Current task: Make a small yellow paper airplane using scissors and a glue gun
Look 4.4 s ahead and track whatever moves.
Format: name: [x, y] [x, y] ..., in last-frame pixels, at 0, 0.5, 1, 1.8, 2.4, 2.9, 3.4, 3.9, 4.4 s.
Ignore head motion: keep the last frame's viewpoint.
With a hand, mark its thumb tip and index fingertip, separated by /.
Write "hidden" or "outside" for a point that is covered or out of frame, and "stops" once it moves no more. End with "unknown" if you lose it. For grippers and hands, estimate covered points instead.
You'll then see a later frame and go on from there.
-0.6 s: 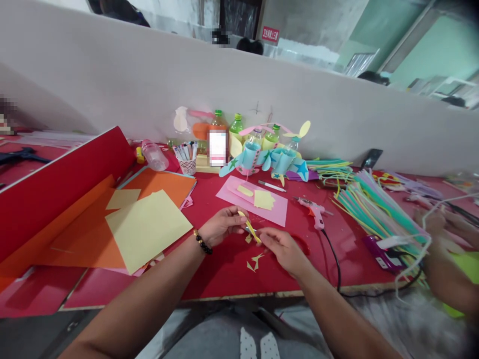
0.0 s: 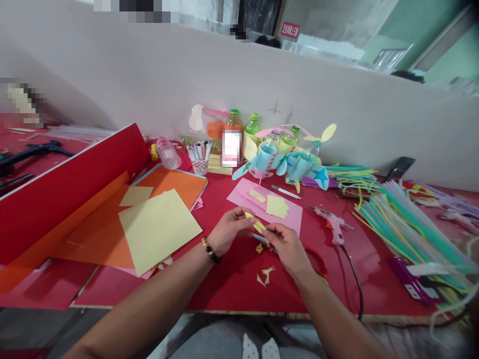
yellow paper propeller cutout: [257, 225] [259, 223] [255, 222] [255, 225] [256, 227] [257, 225] [270, 224] [279, 223] [277, 221]
left hand: [256, 220]/[253, 216] [251, 212]/[249, 218] [252, 213]/[248, 220] [254, 217]/[245, 224] [257, 221]/[245, 227] [256, 221]/[244, 227] [260, 224]/[248, 230] [261, 228]/[248, 233] [256, 221]/[247, 230]
right hand: [264, 230]/[263, 234] [269, 228]/[270, 236] [269, 231]/[265, 236] [267, 233]/[265, 237] [261, 238]/[263, 230] [263, 236]/[265, 229] [287, 222]/[285, 217] [291, 222]/[289, 220] [298, 220]/[295, 221]

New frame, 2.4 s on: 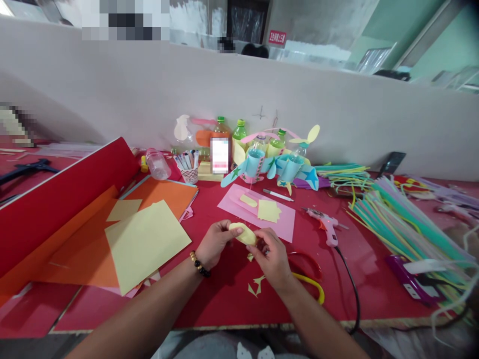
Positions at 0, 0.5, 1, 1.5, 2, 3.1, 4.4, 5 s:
yellow paper propeller cutout: [244, 234] [245, 233] [258, 231] [267, 229] [265, 227] [254, 238] stops
left hand: [244, 229]/[233, 235] [243, 228]/[232, 235] [247, 232]/[236, 238] [249, 236]/[236, 241] [243, 229]/[236, 238] [250, 237]/[244, 242] stops
right hand: [250, 246]/[252, 237] [252, 244]/[253, 235] [275, 228]/[273, 222] [279, 227]/[278, 225] [286, 224]/[284, 226] [283, 222]/[281, 213] [292, 155]/[316, 133] [294, 169]/[327, 146]

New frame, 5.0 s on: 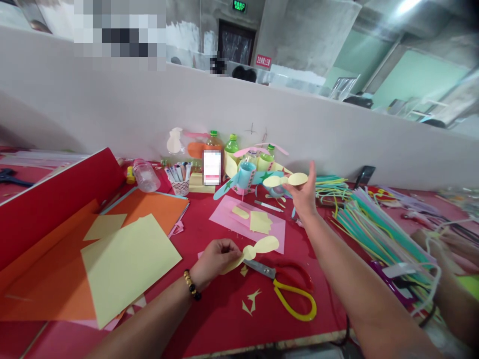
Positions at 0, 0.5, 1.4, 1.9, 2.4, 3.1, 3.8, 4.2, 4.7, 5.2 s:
yellow paper propeller cutout: [249, 252] [249, 252] [258, 284] [257, 283] [255, 271] [255, 273] [254, 269] [254, 268] [254, 266] [252, 263]
blue bottle airplane with yellow propeller: [283, 187] [284, 191] [260, 229] [260, 230] [265, 229] [269, 229] [274, 222] [284, 191] [285, 181] [281, 178]
left hand: [245, 251]/[239, 258] [245, 251]/[238, 257] [247, 281]/[252, 236] [246, 280]/[255, 240] [245, 270]/[239, 226] [246, 272]/[242, 227] [246, 269]/[241, 226] [246, 268]/[241, 227] [246, 266]/[240, 227] [245, 264]/[240, 227]
right hand: [284, 183]/[311, 163] [285, 189]/[312, 167] [260, 243]/[282, 219] [263, 244]/[285, 220] [267, 244]/[293, 219] [271, 245]/[299, 219] [279, 225]/[308, 197] [293, 177]/[320, 158] [296, 162]/[318, 153] [291, 158]/[309, 148]

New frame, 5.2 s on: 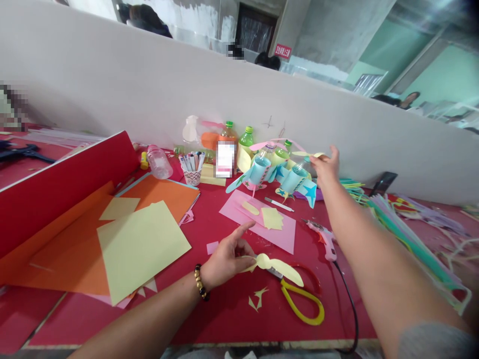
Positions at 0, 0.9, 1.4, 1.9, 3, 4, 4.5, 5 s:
yellow paper propeller cutout: [263, 261] [264, 256] [271, 257] [269, 260] [276, 259] [276, 256] [275, 257] [274, 262]
left hand: [257, 261]/[252, 223] [259, 257]/[250, 226] [258, 250]/[258, 236] [263, 265]/[262, 254] [265, 269]/[255, 257] [261, 263]/[264, 245] [259, 260]/[263, 252] [260, 260]/[263, 267]
right hand: [310, 156]/[331, 146] [277, 257]/[275, 232] [272, 253]/[273, 242] [266, 256]/[270, 242] [269, 260]/[276, 238] [273, 257]/[282, 237] [275, 257]/[286, 236] [275, 264]/[274, 253]

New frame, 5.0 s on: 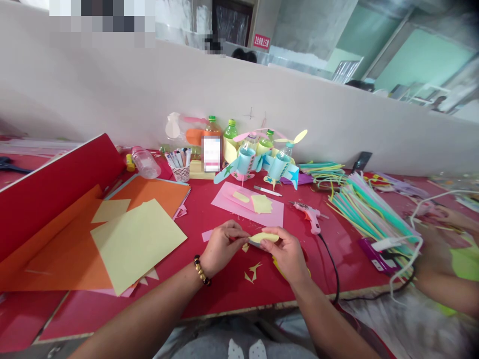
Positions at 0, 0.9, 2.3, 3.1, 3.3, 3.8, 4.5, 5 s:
scissors with yellow and red handles: [275, 252] [275, 252] [295, 271] [262, 273] [264, 274] [270, 277] [280, 287] [283, 287]
yellow paper propeller cutout: [263, 238] [254, 247] [238, 240] [234, 243] [235, 244] [233, 248] [232, 253] [231, 256]
left hand: [249, 237]/[253, 244] [255, 250]/[253, 256] [239, 228]/[235, 233] [240, 230]/[234, 235] [241, 231]/[235, 236] [243, 234]/[238, 239] [245, 244]/[243, 247] [245, 247]/[241, 250]
right hand: [263, 240]/[263, 231] [260, 239]/[262, 251] [295, 287]/[288, 279] [265, 287]/[261, 287] [266, 288]/[265, 292] [276, 294]/[271, 295] [288, 303]/[287, 306] [283, 304]/[291, 306]

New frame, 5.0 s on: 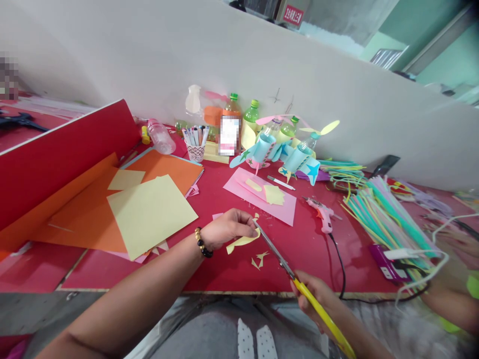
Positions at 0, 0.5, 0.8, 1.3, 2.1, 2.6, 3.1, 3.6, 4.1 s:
scissors with yellow and red handles: [294, 278] [282, 273] [279, 270] [279, 271] [282, 272] [285, 276] [289, 278] [295, 254] [294, 252]
yellow paper propeller cutout: [244, 240] [256, 236] [255, 233] [256, 233] [255, 235] [254, 238] [252, 241] [254, 229] [253, 228]
left hand: [259, 235]/[255, 237] [259, 221]/[255, 222] [257, 216]/[251, 219] [257, 216]/[252, 220] [258, 219]/[252, 221] [260, 224]/[252, 224] [260, 228]/[253, 227] [253, 217]/[250, 214] [250, 223]/[249, 215]
right hand: [294, 295]/[297, 297] [290, 291]/[277, 288] [283, 285]/[275, 288] [280, 283]/[274, 289] [287, 287]/[277, 292] [293, 295]/[283, 296] [294, 296]/[288, 300] [291, 271]/[302, 268] [294, 264]/[301, 255]

